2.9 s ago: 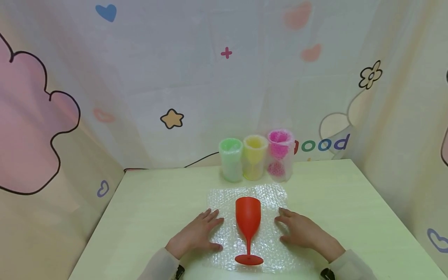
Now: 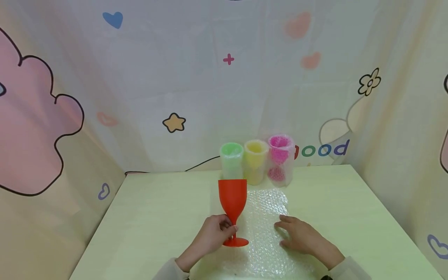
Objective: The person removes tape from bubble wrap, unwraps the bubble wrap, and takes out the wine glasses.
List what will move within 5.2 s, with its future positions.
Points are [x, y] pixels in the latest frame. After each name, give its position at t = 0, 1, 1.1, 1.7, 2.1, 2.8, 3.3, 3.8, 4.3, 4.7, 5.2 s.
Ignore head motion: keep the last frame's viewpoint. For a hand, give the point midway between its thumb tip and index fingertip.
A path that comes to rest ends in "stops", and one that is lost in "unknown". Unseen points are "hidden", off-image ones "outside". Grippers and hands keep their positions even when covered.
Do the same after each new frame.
red plastic wine glass: [233, 207] [201, 166] [199, 164] [199, 158] [199, 158] [200, 163] [204, 164] stops
left hand: [238, 223] [211, 182] [210, 180] [209, 171] [208, 170] [208, 173] [211, 174] [208, 174] [211, 177] [216, 182] [220, 182]

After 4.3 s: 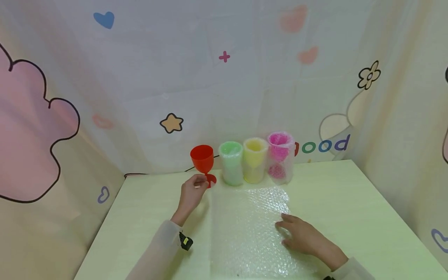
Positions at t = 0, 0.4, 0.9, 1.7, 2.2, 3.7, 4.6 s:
left hand: [211, 177] [216, 182] [220, 182] [224, 168] [226, 159] [230, 159] [231, 157]

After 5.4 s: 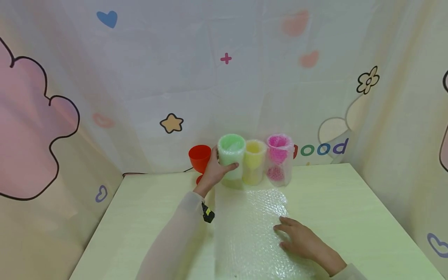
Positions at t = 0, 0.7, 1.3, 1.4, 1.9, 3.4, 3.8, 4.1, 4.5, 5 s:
green wine glass in bubble wrap: [232, 156] [236, 159] [237, 167] [237, 169] [238, 180] [241, 220] [245, 221] [246, 218] [246, 217] [244, 212]
left hand: [232, 153] [235, 155] [237, 162] [237, 163] [237, 168] [238, 198] [242, 199] [240, 196] stops
right hand: [276, 230] [276, 230] [276, 230] [276, 229] [276, 229] [275, 230] [275, 230] [276, 230] [274, 226] [272, 213]

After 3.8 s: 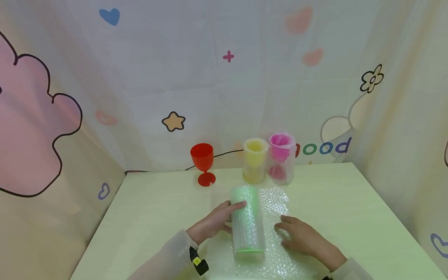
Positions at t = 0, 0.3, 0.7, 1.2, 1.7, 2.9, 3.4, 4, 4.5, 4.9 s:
green wine glass in bubble wrap: [247, 219] [248, 217] [248, 216] [246, 211] [246, 206] [248, 208] [251, 209] stops
left hand: [243, 198] [241, 194] [242, 193] [243, 193] [245, 197] [251, 204] stops
right hand: [277, 229] [277, 229] [276, 225] [273, 212] [273, 197] [257, 206] [259, 203] [260, 197] [263, 192] [267, 185]

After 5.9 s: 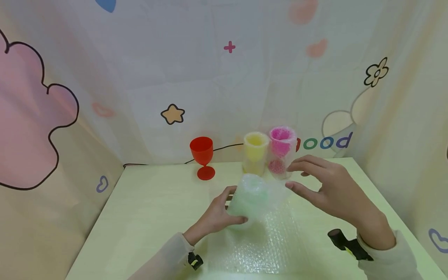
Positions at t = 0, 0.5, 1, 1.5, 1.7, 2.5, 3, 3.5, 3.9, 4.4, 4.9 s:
right hand: [287, 176] [273, 189] [266, 194] [275, 182] [273, 180] [274, 176] [275, 170] [279, 177] [285, 173] [281, 171] [275, 188]

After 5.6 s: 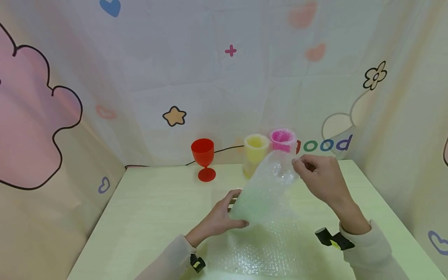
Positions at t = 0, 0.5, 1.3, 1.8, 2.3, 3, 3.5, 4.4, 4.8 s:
green wine glass in bubble wrap: [258, 197] [257, 195] [256, 193] [253, 195] [250, 202] [251, 215] [253, 224] [253, 231] [252, 231]
left hand: [247, 202] [246, 201] [245, 200] [247, 196] [246, 196] [247, 201] [250, 211] [240, 210] [242, 206]
right hand: [293, 167] [280, 176] [288, 182] [288, 174] [268, 186] [262, 196] [262, 205] [259, 210] [254, 210]

